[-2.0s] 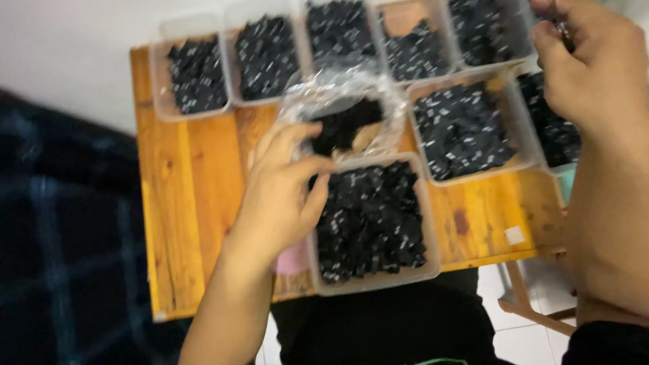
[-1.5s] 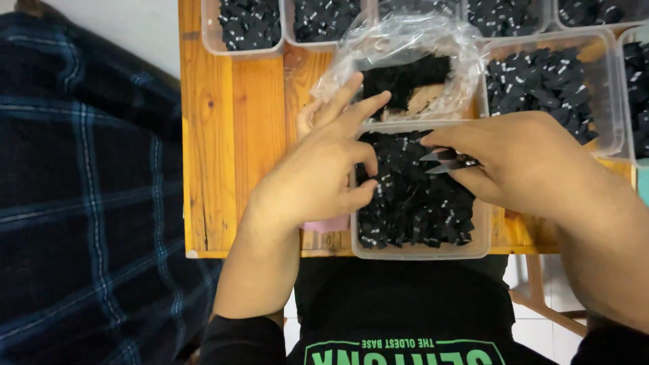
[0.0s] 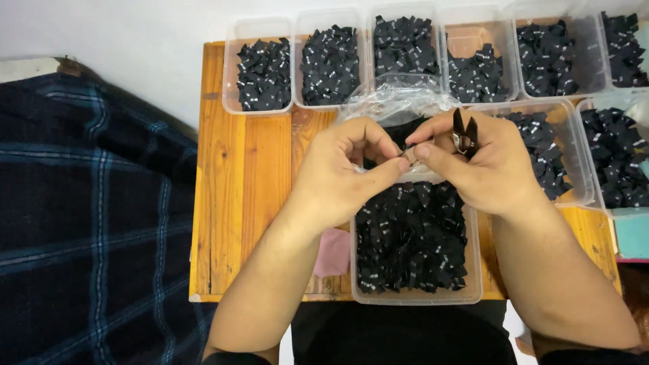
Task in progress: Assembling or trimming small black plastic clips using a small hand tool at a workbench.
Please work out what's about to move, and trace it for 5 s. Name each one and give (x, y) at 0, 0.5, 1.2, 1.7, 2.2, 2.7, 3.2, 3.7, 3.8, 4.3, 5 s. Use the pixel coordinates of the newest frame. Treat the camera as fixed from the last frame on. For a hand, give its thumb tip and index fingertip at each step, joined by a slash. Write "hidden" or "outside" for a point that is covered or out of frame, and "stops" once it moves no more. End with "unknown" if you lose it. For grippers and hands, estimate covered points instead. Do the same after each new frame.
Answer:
black thread snips: (464, 137) (469, 135) (462, 140) (451, 147) (425, 145) (429, 148) (436, 149) (427, 152) (432, 154) (437, 146) (454, 133)
small black fabric label: (408, 155) (408, 145) (412, 144) (406, 148) (399, 141) (399, 135) hidden hidden hidden hidden hidden
left hand: (409, 161)/(393, 162) (407, 153)/(401, 156) (403, 150)/(409, 152) (405, 149)/(407, 135) (393, 144)/(393, 134) (392, 143)/(392, 131) (384, 120)/(384, 115) (394, 119)/(397, 114) (397, 122)/(402, 117) (389, 131)/(395, 126) (390, 139)/(391, 135)
right hand: (419, 147)/(415, 140) (426, 145)/(423, 145) (425, 147)/(424, 140) (417, 155)/(415, 148) (433, 146)/(405, 162) (417, 153)/(410, 156) (422, 158)/(423, 142) (413, 156)/(411, 141) (414, 157)/(415, 136) (418, 150)/(417, 130) (437, 136)/(435, 119)

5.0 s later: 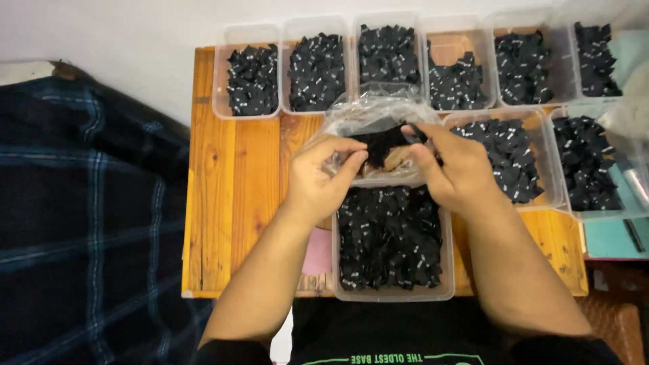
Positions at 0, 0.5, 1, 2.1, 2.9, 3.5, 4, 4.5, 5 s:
black thread snips: (426, 143) (419, 156) (401, 162) (399, 166) (398, 166) (395, 165) (394, 165) (407, 155) (411, 150)
small black fabric label: hidden (397, 146) (386, 155) (389, 163) (386, 162) (385, 160) (384, 158) (380, 153) (363, 143)
left hand: (365, 149)/(366, 146) (395, 149)/(396, 139) (387, 155)/(385, 151) (389, 163)/(389, 165) (385, 161)/(387, 163) (384, 161)/(386, 165) (384, 160)/(385, 164) (379, 153)/(379, 153) (368, 151)/(366, 127)
right hand: (410, 146)/(409, 129) (424, 162)/(401, 164) (406, 163)/(392, 172) (406, 172)/(401, 182) (406, 172)/(398, 181) (401, 169)/(395, 179) (399, 170)/(394, 181) (407, 156)/(394, 168) (411, 154)/(396, 160)

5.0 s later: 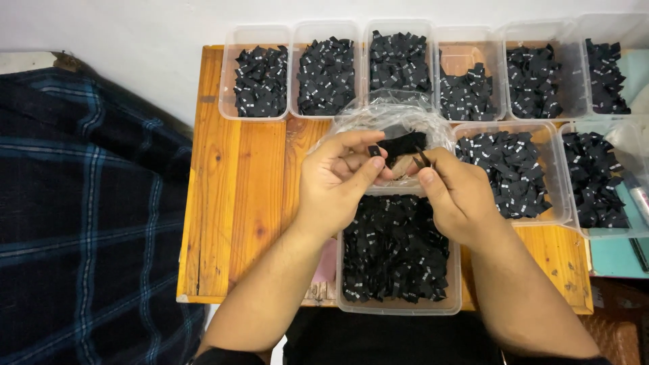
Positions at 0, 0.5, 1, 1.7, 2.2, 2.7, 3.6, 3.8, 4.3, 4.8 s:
black thread snips: (423, 160) (442, 175) (447, 172) (422, 169) (410, 178) (407, 180) (407, 180) (406, 179) (405, 180) (437, 171)
small black fabric label: (374, 151) (397, 170) (406, 174) (393, 166) (400, 176) (398, 176) (398, 176) (398, 176) (397, 175) (395, 166)
left hand: (379, 159)/(378, 134) (390, 166)/(381, 160) (402, 176)/(393, 173) (386, 167)/(390, 161) (394, 174)/(398, 168) (395, 175)/(397, 167) (395, 178)/(397, 169) (393, 178)/(396, 169) (394, 178)/(397, 173) (392, 171)/(397, 161)
right hand: (423, 164)/(406, 169) (414, 181)/(413, 173) (416, 177)/(414, 171) (425, 173)/(403, 173) (412, 188)/(405, 191) (409, 187)/(404, 195) (412, 186)/(402, 198) (410, 187)/(402, 199) (409, 187)/(405, 198) (423, 174)/(414, 170)

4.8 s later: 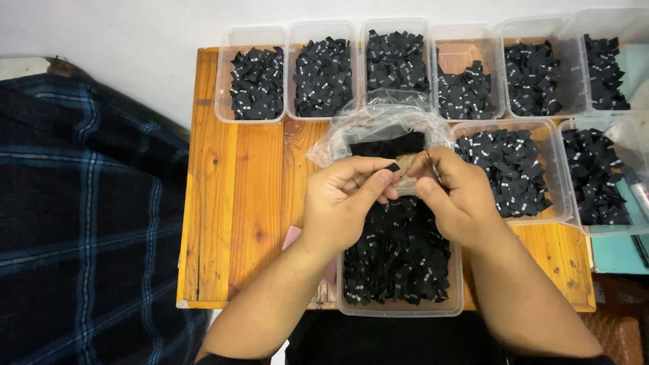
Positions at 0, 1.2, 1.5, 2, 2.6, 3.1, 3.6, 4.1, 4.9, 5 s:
black thread snips: (435, 171) outside outside (528, 204) (396, 216) (386, 242) (377, 233) (378, 233) (383, 230) (393, 224)
left hand: (390, 173)/(394, 162) (377, 159)/(382, 153) (390, 166)/(395, 161) (380, 201)/(389, 207) (350, 156)/(366, 159) (343, 156)/(359, 160) (342, 155)/(359, 160) (342, 156)/(358, 161) (333, 166)/(357, 160) (335, 166)/(360, 162)
right hand: (420, 175)/(411, 171) (646, 177)/(645, 179) (633, 191)/(631, 182) (494, 195)/(487, 179) (408, 219)/(412, 216) (379, 253)/(376, 234) (380, 244)/(382, 229) (380, 244)/(383, 230) (383, 242)/(385, 230) (385, 238)/(395, 235)

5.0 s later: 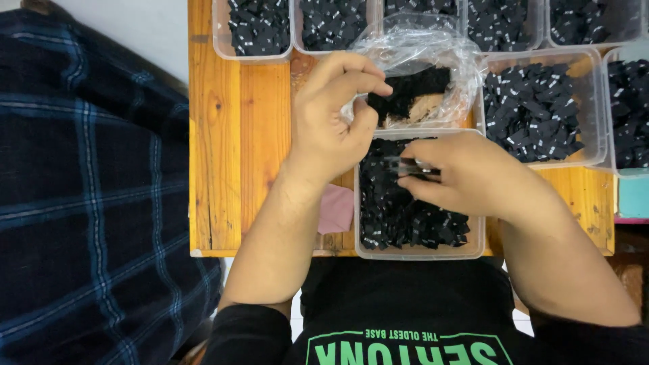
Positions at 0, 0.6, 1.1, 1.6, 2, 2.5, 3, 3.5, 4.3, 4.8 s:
black thread snips: (414, 168) (452, 115) (467, 110) (473, 99) (478, 96) (473, 99) (442, 107) (422, 108) stops
small black fabric label: hidden (410, 119) (418, 110) (421, 108) (422, 108) (422, 108) (406, 98) (414, 104) stops
left hand: (357, 100)/(387, 92) (407, 118)/(408, 104) (412, 109)/(403, 94) (421, 117)/(417, 99) (417, 113)/(415, 101) (415, 113)/(418, 101) (397, 101)/(397, 91) (408, 108)/(407, 95) stops
right hand: (405, 183)/(415, 180) (410, 121)/(412, 111) (422, 120)/(422, 112) (426, 109)/(427, 100) (435, 106)/(437, 97) (429, 110)/(431, 100) (455, 99)/(415, 119) (432, 109)/(418, 143) (434, 105)/(422, 145) (431, 105)/(422, 147)

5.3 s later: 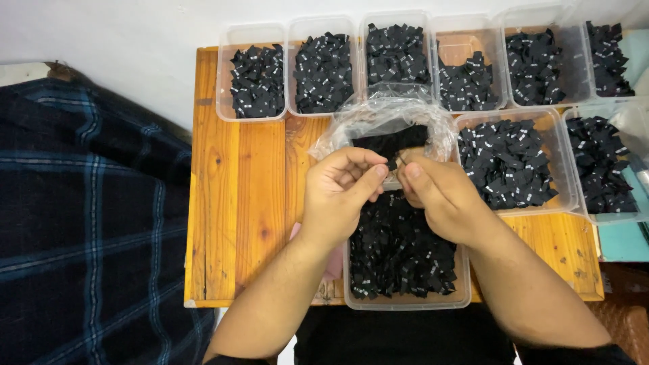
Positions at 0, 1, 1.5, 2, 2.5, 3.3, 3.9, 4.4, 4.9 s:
black thread snips: (402, 162) (478, 138) outside (640, 168) (441, 157) (442, 165) (442, 164) (438, 168) (443, 164)
small black fabric label: (390, 164) (427, 150) hidden hidden hidden hidden hidden hidden hidden
small black fabric label: hidden (385, 164) (381, 155) (380, 153) (381, 157) (399, 172) (393, 172) (394, 169) (399, 176)
left hand: (382, 168)/(381, 159) (383, 166)/(383, 152) (372, 162)/(377, 146) (370, 162)/(376, 143) (381, 167)/(374, 142) (399, 176)/(399, 166) (396, 175)/(394, 151) (394, 173)/(378, 139) (403, 181)/(393, 145)
right hand: (412, 159)/(407, 198) (443, 146)/(439, 140) (629, 149)/(629, 153) (616, 157)/(625, 141) (411, 156)/(408, 146) (403, 173)/(405, 166) (402, 173)/(403, 165) (402, 175)/(402, 165) (408, 171)/(407, 166)

